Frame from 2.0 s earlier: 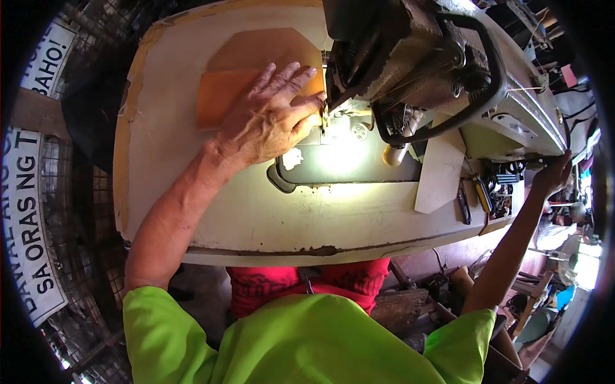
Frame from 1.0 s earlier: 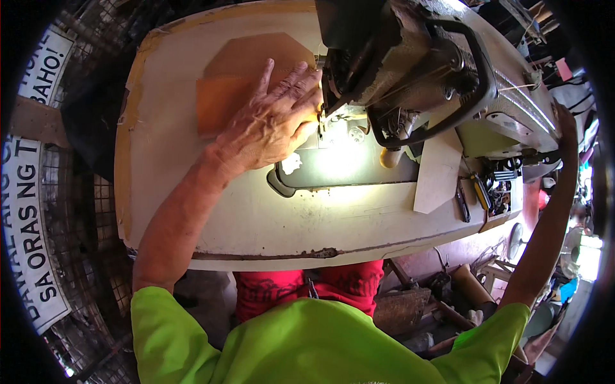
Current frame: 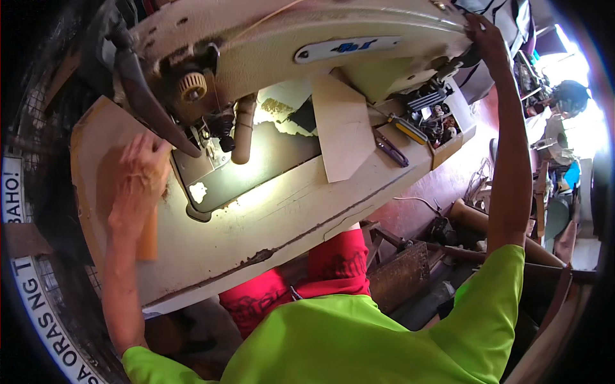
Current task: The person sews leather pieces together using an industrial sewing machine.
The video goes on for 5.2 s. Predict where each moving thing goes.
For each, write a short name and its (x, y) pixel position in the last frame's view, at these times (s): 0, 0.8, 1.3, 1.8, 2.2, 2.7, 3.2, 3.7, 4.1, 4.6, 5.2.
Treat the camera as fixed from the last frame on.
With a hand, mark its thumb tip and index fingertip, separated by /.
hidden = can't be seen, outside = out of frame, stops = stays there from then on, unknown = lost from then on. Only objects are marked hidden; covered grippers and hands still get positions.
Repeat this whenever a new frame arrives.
orange and tan leather piece: (130, 197) (150, 247) (145, 251) (146, 251) (149, 247) (149, 247) (149, 247) (207, 257) (231, 269) (226, 266) (226, 271)
black thread snips: (389, 149) (309, 184) (208, 185) (301, 193) (452, 140) (417, 153) (361, 173) (282, 201) (234, 205) (223, 216) (240, 195)
black sewing machine handwheel: (473, 27) (470, 39) (470, 39) (470, 39) (470, 39) (475, 27) (475, 41) stops
left hand: (162, 159)/(163, 148) (183, 180)/(180, 178) (185, 179)/(181, 177) (183, 173)/(181, 172) (172, 137)/(165, 141) (194, 105)/(188, 101) (171, 110)/(174, 98) (206, 216)/(159, 182) (197, 215)/(193, 211) (191, 221)/(190, 208) (184, 205)/(184, 202)
right hand: (471, 20)/(471, 16) (318, 189)/(312, 170) (200, 195)/(208, 179) (296, 199)/(301, 180) (443, 137)/(452, 122) (477, 28)/(473, 16) (487, 57)/(486, 43) (276, 214)/(265, 179) (213, 215)/(218, 194) (216, 223)/(214, 207) (226, 208)/(229, 185)

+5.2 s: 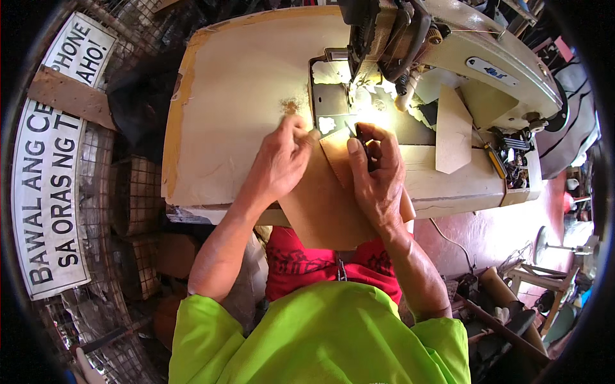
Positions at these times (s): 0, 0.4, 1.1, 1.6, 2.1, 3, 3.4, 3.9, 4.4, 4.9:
orange and tan leather piece: (341, 190) (308, 164) (309, 161) (309, 159) (324, 167) (325, 170) (325, 171) (326, 185) (319, 165) (327, 172)
black thread snips: (363, 144) (374, 183) (350, 199) (344, 211) (344, 234) (339, 236) (335, 276) (486, 170) (487, 180) (487, 180)
left hand: (310, 128)/(306, 128) (268, 128)/(268, 126) (325, 208)/(324, 204) (328, 214)/(326, 209) (316, 204)/(314, 201) (321, 226)/(319, 222) (315, 216)/(312, 214) (302, 219)/(313, 204) (262, 157)/(262, 137) (301, 139)/(303, 114)
right hand: (351, 147)/(361, 130) (363, 188)/(383, 161) (351, 210)/(357, 189) (342, 223)/(348, 201) (351, 242)/(351, 225) (335, 244)/(343, 219) (334, 271)/(334, 257) (484, 172)/(489, 162) (381, 208)/(384, 187) (363, 206)/(367, 183)

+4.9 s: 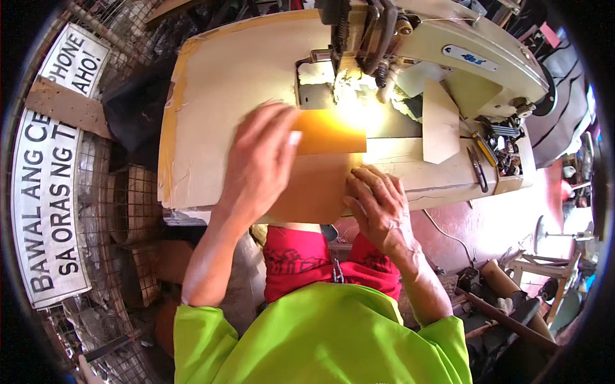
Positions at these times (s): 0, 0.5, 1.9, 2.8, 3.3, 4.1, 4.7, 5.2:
orange and tan leather piece: (312, 165) (309, 170) (296, 153) stops
left hand: (289, 137)/(289, 112) (337, 150)/(349, 127) (318, 129)/(329, 103) (326, 121)/(334, 104) stops
right hand: (354, 200)/(356, 177) (355, 209)/(355, 184) (346, 191)/(337, 158) (472, 152)/(474, 114) unknown

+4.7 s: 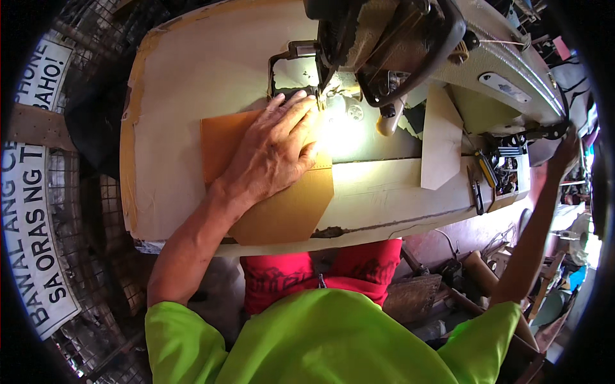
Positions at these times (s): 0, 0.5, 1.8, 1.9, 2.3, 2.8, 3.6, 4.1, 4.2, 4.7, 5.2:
orange and tan leather piece: (267, 175) (267, 175) (264, 154) (264, 150) (263, 127) (261, 117) (260, 123) (260, 116) (258, 115) (231, 123) (188, 159)
black sewing machine handwheel: (563, 115) (563, 115) (563, 115) (563, 115) (563, 115) (560, 106) (563, 115) (560, 108) (557, 106) (547, 107) (563, 120)
left hand: (312, 140)/(318, 111) (311, 137)/(319, 112) (310, 161)/(316, 138) (314, 160)/(315, 136) (313, 141)/(315, 115) (313, 134)/(313, 104) (308, 153)/(314, 125) (308, 143)/(315, 113) (311, 137)/(316, 96) (295, 132)/(299, 94) (248, 134)/(246, 123)
right hand: (564, 130)/(567, 120) (549, 140)/(560, 141) (332, 221)/(325, 195) (330, 218)/(322, 187) (431, 181)/(440, 151) (561, 78)/(559, 68) (567, 98)/(563, 91) (553, 77)/(549, 75) (555, 82)/(553, 75) (551, 92)/(552, 87) (551, 148)/(556, 135)

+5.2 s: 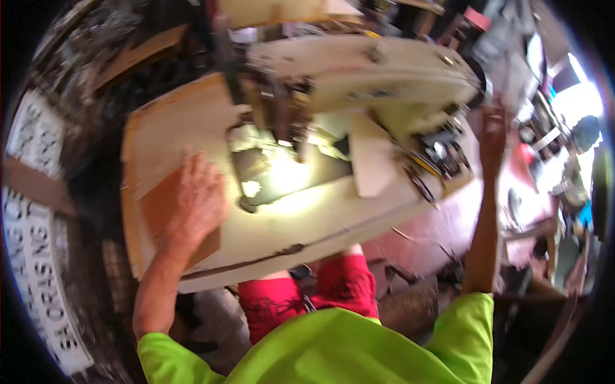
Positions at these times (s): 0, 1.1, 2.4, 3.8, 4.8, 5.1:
orange and tan leather piece: (180, 216) (206, 226) (201, 225) (295, 244) (292, 245) (295, 237)
black thread snips: (419, 184) (249, 195) (408, 174) (275, 194) (270, 191) (304, 184)
left hand: (221, 189)/(219, 182) (236, 185)/(236, 182) (204, 161)/(187, 135) (262, 192)/(256, 191) (260, 192)/(254, 192) (196, 239)/(205, 249)
right hand: (481, 117)/(482, 103) (246, 202)/(254, 192) (399, 174)/(406, 163) (274, 202)/(279, 189) (274, 199)/(280, 187) (288, 183)/(297, 176)

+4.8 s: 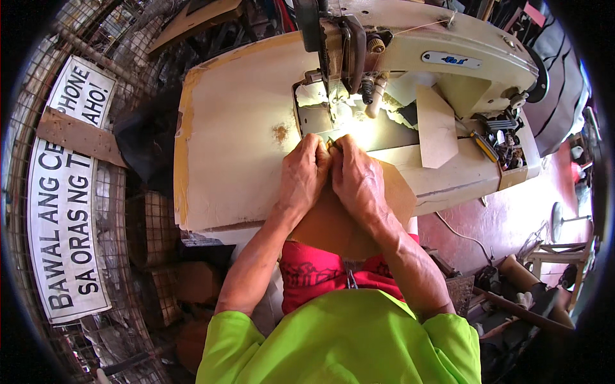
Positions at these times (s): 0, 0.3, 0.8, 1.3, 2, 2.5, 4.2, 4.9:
orange and tan leather piece: (346, 209) (350, 201) (356, 197) (208, 171) (290, 168) (291, 168) (273, 190) (292, 169)
black thread snips: (333, 147) (370, 142) (453, 197) (438, 265) (415, 296) (395, 318) (466, 156) (465, 159)
left hand: (322, 147)/(317, 146) (249, 187)/(256, 198) (324, 259)/(337, 247) (238, 235)/(237, 218) (295, 227)/(252, 184) (296, 223)/(296, 212) (266, 220)/(279, 191) (308, 128)/(307, 117)
right hand: (336, 156)/(344, 145) (353, 142)/(361, 136) (453, 180)/(454, 165) (429, 292)/(431, 253) outside (376, 341)/(364, 317) (467, 151)/(476, 133) (339, 218)/(339, 188)

